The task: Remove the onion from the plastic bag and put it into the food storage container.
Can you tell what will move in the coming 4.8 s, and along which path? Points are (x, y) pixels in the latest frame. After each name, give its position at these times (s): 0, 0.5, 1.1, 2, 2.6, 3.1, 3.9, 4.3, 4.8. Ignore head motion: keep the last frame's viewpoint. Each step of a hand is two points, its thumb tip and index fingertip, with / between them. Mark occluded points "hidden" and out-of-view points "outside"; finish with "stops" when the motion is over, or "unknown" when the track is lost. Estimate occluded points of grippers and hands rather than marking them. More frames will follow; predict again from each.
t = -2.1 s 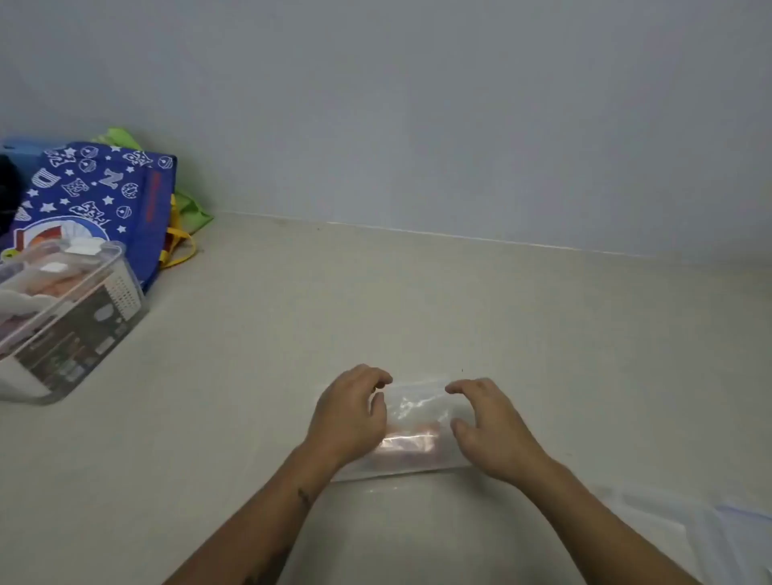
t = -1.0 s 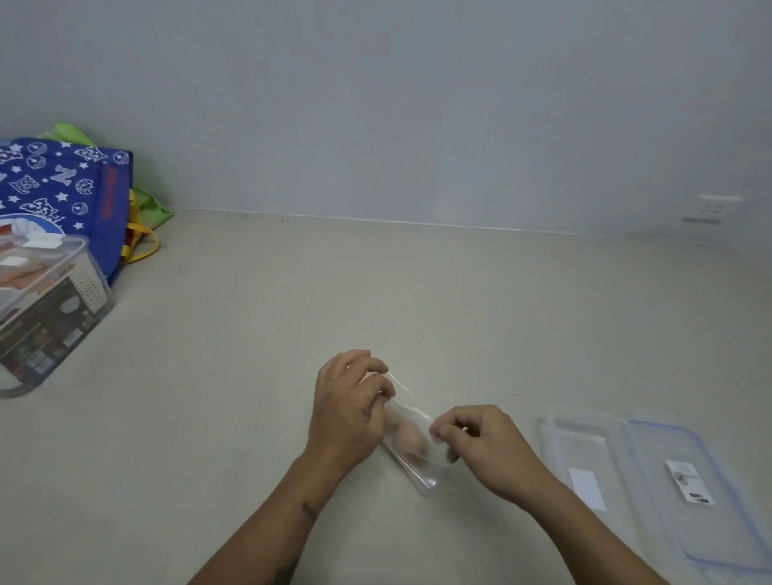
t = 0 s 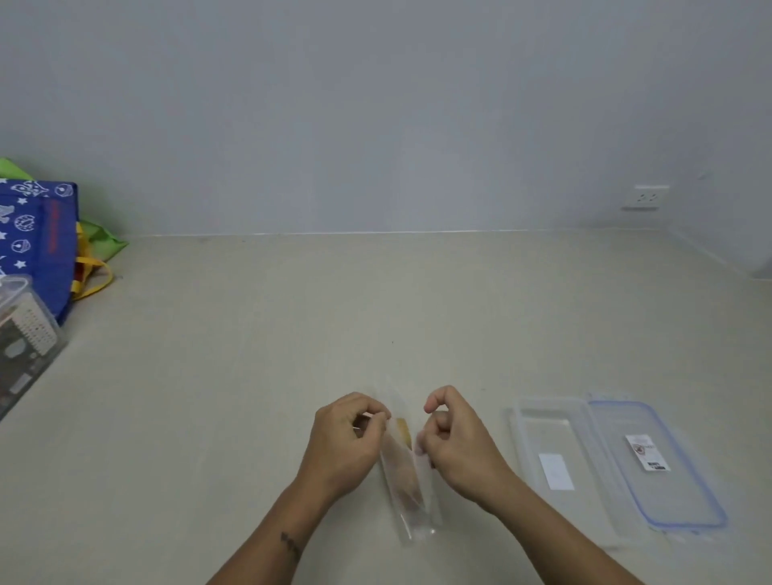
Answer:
clear plastic bag: (405, 468) (414, 479) (441, 474) (442, 475) (444, 464) (439, 472) (441, 480) (447, 484) (411, 436)
yellow-green onion: (401, 434) (410, 446) (434, 448) (419, 450) (542, 394) (540, 419) (547, 424) stops
orange-brown onion: (408, 485) (416, 492) (451, 497) (446, 508) (449, 496) (444, 496) (442, 504) (440, 460) (456, 401)
left hand: (382, 414)/(389, 423) (383, 437)/(404, 432) (388, 428)/(405, 423) (396, 428)/(413, 416) (414, 401)/(429, 391) (396, 415)/(418, 394) (395, 433)/(422, 414) (394, 427)/(419, 408) (346, 402)/(363, 382)
right hand: (432, 432)/(427, 415) (457, 455)/(431, 458) (505, 451)/(484, 422) (419, 466)/(413, 434) (536, 412)/(542, 377) (545, 423)/(535, 393) (442, 492)/(429, 486) (441, 458)/(423, 443) (455, 427)/(450, 378)

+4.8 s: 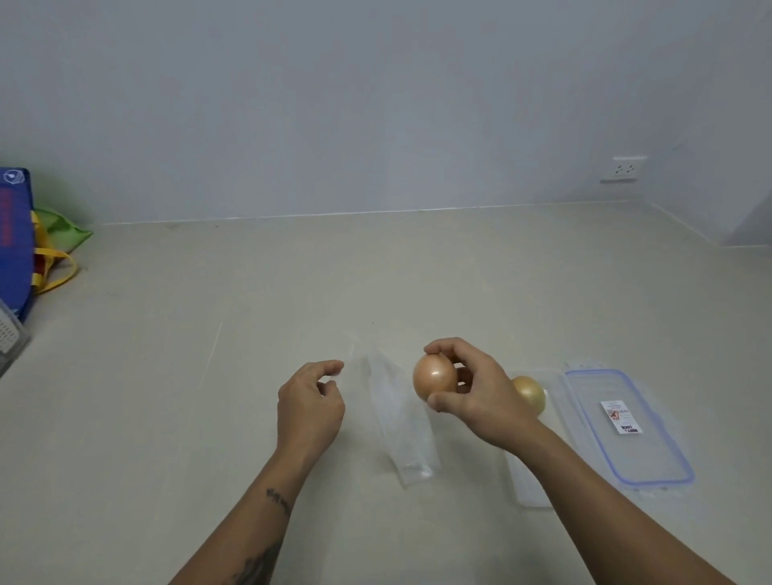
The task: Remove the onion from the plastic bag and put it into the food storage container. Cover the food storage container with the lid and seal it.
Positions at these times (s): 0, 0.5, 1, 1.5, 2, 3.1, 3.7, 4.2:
clear plastic bag: (393, 414) (287, 432) stops
orange-brown onion: (434, 376) (470, 416) (555, 437) (545, 449) stops
clear lid with blue rim: (626, 425) (626, 425) (626, 425) (626, 425) (621, 425) (700, 410) (546, 414) (550, 431)
left hand: (325, 384)/(341, 363) (225, 405)/(242, 384) (459, 477)/(432, 427) (464, 486)/(433, 430) (491, 422)/(479, 394) (675, 405)/(647, 371) (508, 411)/(483, 380) (506, 436)/(496, 412)
right hand: (432, 402)/(426, 354) (465, 445)/(463, 396) (555, 462)/(556, 420) (603, 444)/(580, 412) (668, 448)/(650, 417) (761, 438)/(752, 401) (620, 423)/(603, 404) (612, 436)/(597, 415)

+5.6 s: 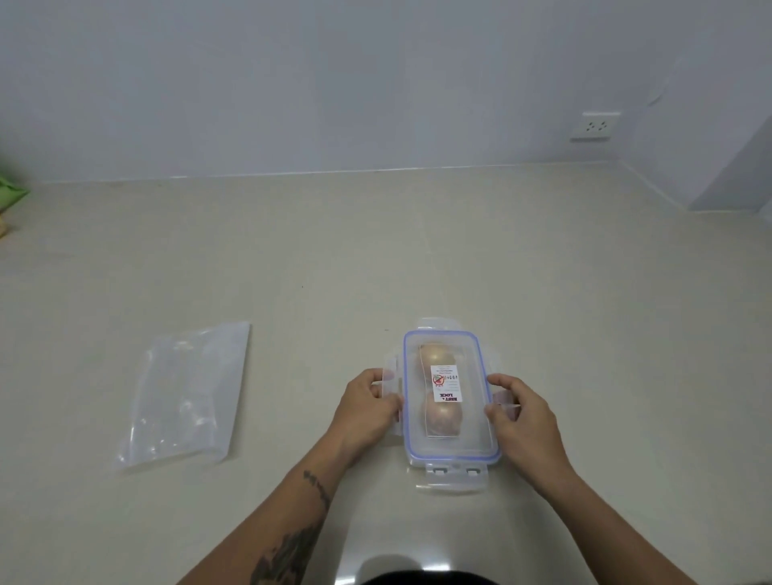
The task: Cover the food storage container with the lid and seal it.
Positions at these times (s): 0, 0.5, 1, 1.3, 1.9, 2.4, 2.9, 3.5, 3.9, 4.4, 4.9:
yellow-green onion: (437, 359) (437, 359) (437, 359) (437, 359) (435, 350) (437, 345) (447, 355) (470, 350) (465, 358) (467, 369) (468, 370)
orange-brown onion: (443, 415) (443, 415) (443, 415) (443, 415) (442, 404) (446, 398) (446, 400) (433, 381) (423, 379) stops
clear plastic food container: (446, 408) (448, 408) (448, 408) (449, 408) (448, 397) (451, 391) (458, 395) (442, 378) (433, 372) stops
clear lid with blue rim: (448, 396) (452, 397) (454, 397) (456, 396) (454, 386) (459, 383) (465, 383) (446, 363) (435, 355) stops
left hand: (401, 400)/(397, 379) (399, 405)/(396, 389) (414, 391)/(405, 391) (414, 388)/(408, 372) (411, 380)/(408, 359) (416, 386)/(406, 365) (414, 399)/(415, 373) (405, 350)/(400, 331) (380, 336)/(387, 324) (375, 370)/(377, 359) (378, 370)/(369, 343)
right hand: (491, 407)/(486, 380) (489, 411)/(486, 383) (488, 406)/(490, 372) (475, 392)/(481, 366) (478, 383)/(470, 364) (482, 386)/(477, 375) (487, 409)/(506, 363) (480, 363)/(486, 339) (488, 359)/(490, 359) (486, 366)/(494, 373) (499, 368)/(481, 352)

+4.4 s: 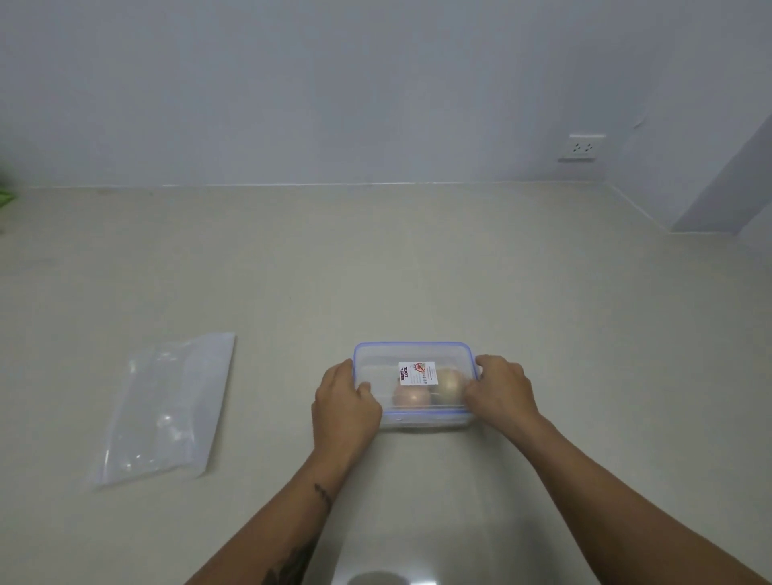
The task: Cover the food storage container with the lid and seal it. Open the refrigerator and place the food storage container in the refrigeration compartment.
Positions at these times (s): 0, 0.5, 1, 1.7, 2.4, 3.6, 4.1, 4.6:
yellow-green onion: (450, 385) (451, 387) (451, 392) (452, 394) hidden hidden hidden (429, 507)
clear plastic food container: (416, 391) (415, 390) (414, 394) (416, 399) (390, 462) (403, 456) stops
clear lid with blue rim: (416, 376) (416, 375) (415, 379) (416, 385) (391, 450) (408, 451) stops
left hand: (357, 385)/(360, 374) (361, 384)/(353, 358) (361, 386)/(357, 360) (361, 396)/(354, 369) (335, 517)/(335, 465) unknown
right hand: (469, 382)/(476, 390) (482, 384)/(465, 368) (466, 391)/(469, 395) (456, 393)/(459, 373) (424, 558)/(426, 472) unknown

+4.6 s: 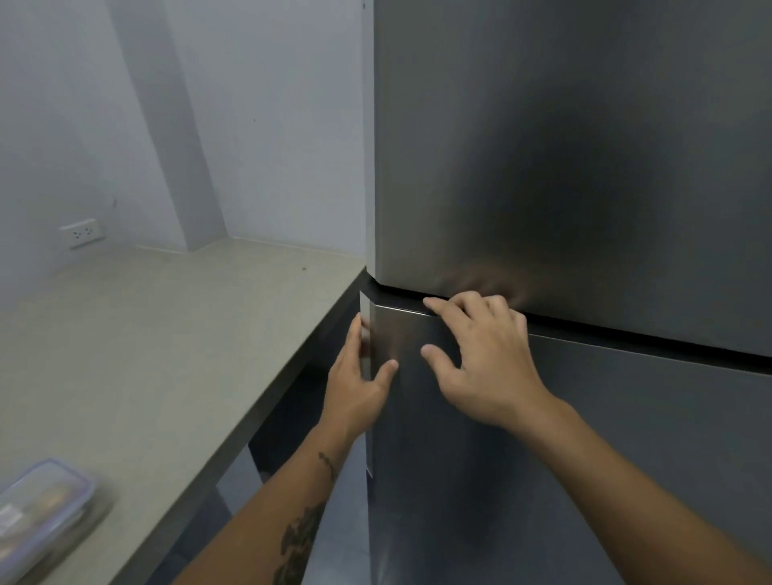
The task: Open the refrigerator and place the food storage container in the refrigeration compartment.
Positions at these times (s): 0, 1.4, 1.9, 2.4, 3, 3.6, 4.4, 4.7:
yellow-green onion: (51, 499) (51, 499) (51, 499) (51, 499) (51, 499) (46, 505) (133, 466) (301, 447)
orange-brown onion: hidden hidden hidden hidden outside outside (72, 511) (248, 490)
clear plastic food container: (34, 528) (34, 528) (34, 528) (34, 528) (34, 528) (39, 544) (151, 492) (313, 469)
clear lid with blue rim: (27, 513) (27, 513) (27, 513) (27, 513) (27, 513) (20, 530) (141, 478) (309, 457)
gray lower refrigerator door: (567, 464) hidden hidden outside stops
left hand: (397, 362)/(363, 310) outside unknown

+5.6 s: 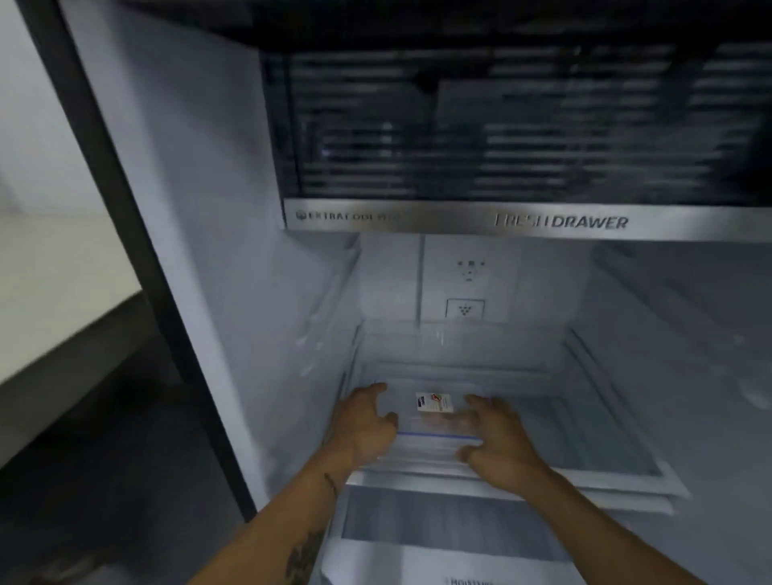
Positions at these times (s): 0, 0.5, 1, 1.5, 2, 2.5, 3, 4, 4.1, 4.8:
clear plastic food container: (432, 422) (427, 425) (416, 384) (414, 369) stops
clear lid with blue rim: (432, 406) (427, 412) (416, 371) (415, 356) stops
left hand: (395, 414)/(382, 384) (396, 450)/(406, 429) (384, 399)/(400, 387) (382, 400)/(391, 373) (408, 369)/(429, 364) unknown
right hand: (456, 452)/(467, 399) (449, 480)/(444, 426) (422, 422)/(429, 377) (421, 417)/(429, 362) (532, 390)/(495, 345) unknown

